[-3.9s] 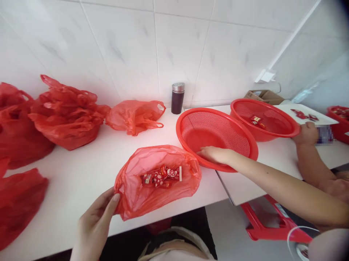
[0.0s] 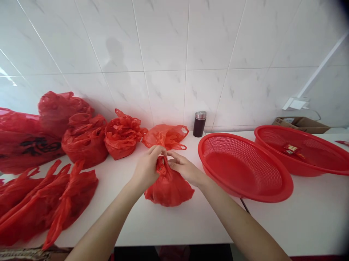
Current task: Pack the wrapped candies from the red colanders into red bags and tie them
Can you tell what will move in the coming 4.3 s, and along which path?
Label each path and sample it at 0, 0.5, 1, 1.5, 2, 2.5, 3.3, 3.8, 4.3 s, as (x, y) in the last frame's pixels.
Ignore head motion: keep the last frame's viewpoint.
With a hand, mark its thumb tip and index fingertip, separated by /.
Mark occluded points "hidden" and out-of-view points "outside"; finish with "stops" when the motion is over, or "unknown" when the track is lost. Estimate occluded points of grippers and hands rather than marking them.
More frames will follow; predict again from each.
red plastic candy bag: (168, 187) (171, 184) (161, 182) (167, 178) (168, 175) (167, 175) (166, 173) stops
left hand: (158, 165)/(164, 160) (160, 168)/(166, 165) (146, 175)/(152, 174) (158, 166)/(161, 169) (154, 167)/(160, 163) (156, 165)/(160, 163) (157, 157)/(160, 156) (157, 159)/(160, 157) (155, 167)/(159, 161)
right hand: (167, 161)/(161, 156) (181, 158)/(178, 163) (174, 163)/(171, 164) (175, 160)/(176, 162) (174, 157)/(175, 160) (174, 157)/(176, 159) (170, 161)/(170, 160) (174, 159)/(173, 158) (174, 153)/(174, 158)

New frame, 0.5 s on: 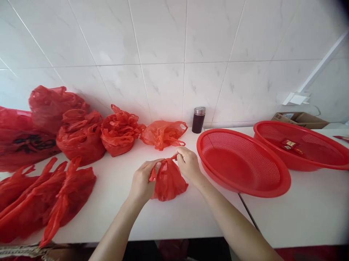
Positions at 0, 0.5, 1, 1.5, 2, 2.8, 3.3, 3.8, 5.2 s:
red plastic candy bag: (168, 181) (159, 178) (166, 174) (166, 172) (166, 171) (164, 169) (165, 168) (166, 168) (168, 174)
left hand: (158, 165)/(164, 162) (144, 172)/(150, 171) (157, 163)/(159, 166) (153, 164)/(158, 160) (155, 161)/(159, 160) (155, 154)/(158, 153) (155, 155)/(159, 153) (153, 164)/(157, 157) (155, 155)/(156, 162)
right hand: (180, 155)/(176, 160) (172, 159)/(170, 161) (173, 156)/(174, 159) (173, 154)/(174, 157) (173, 154)/(174, 156) (168, 157)/(168, 157) (173, 155)/(171, 155) (173, 150)/(173, 155) (178, 153)/(179, 148)

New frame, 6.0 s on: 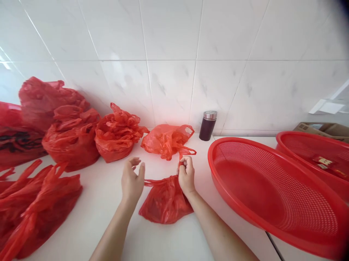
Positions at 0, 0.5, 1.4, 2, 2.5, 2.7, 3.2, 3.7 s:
red plastic candy bag: (166, 201) (156, 189) (56, 218) (57, 217) (61, 216) (37, 229) hidden outside
left hand: (146, 163)/(143, 159) (165, 173)/(157, 180) (44, 197)/(44, 188) (45, 200)/(46, 193) (66, 193)/(54, 203) (36, 199)/(42, 203) unknown
right hand: (181, 167)/(181, 163) (184, 162)/(183, 160) (177, 166)/(177, 164) (177, 167)/(177, 165) (177, 167)/(177, 165) (176, 167)/(176, 165) (90, 237)/(83, 228) outside

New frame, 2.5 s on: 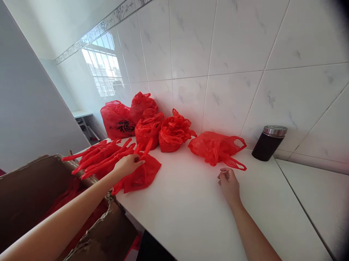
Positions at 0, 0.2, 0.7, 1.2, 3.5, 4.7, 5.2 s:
red plastic candy bag: (142, 173) (136, 173) (23, 216) (84, 235) hidden hidden hidden
tied red candy bag: (115, 166) (115, 166) (115, 166) (115, 166) (115, 166) (60, 209) (72, 224)
left hand: (146, 160)/(140, 164) (139, 157)/(138, 161) (35, 189)/(48, 191) (89, 216)/(90, 216) unknown
right hand: (221, 173)/(220, 172) (220, 174)/(220, 172) (155, 192)/(151, 185) (120, 215)/(105, 208) stops

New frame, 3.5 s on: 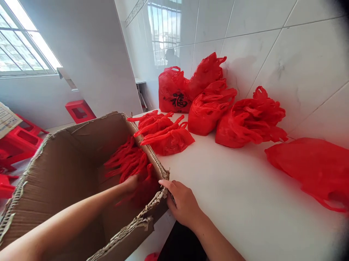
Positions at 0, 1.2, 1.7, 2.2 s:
tied red candy bag: (172, 141) (124, 165) (131, 182) (142, 207)

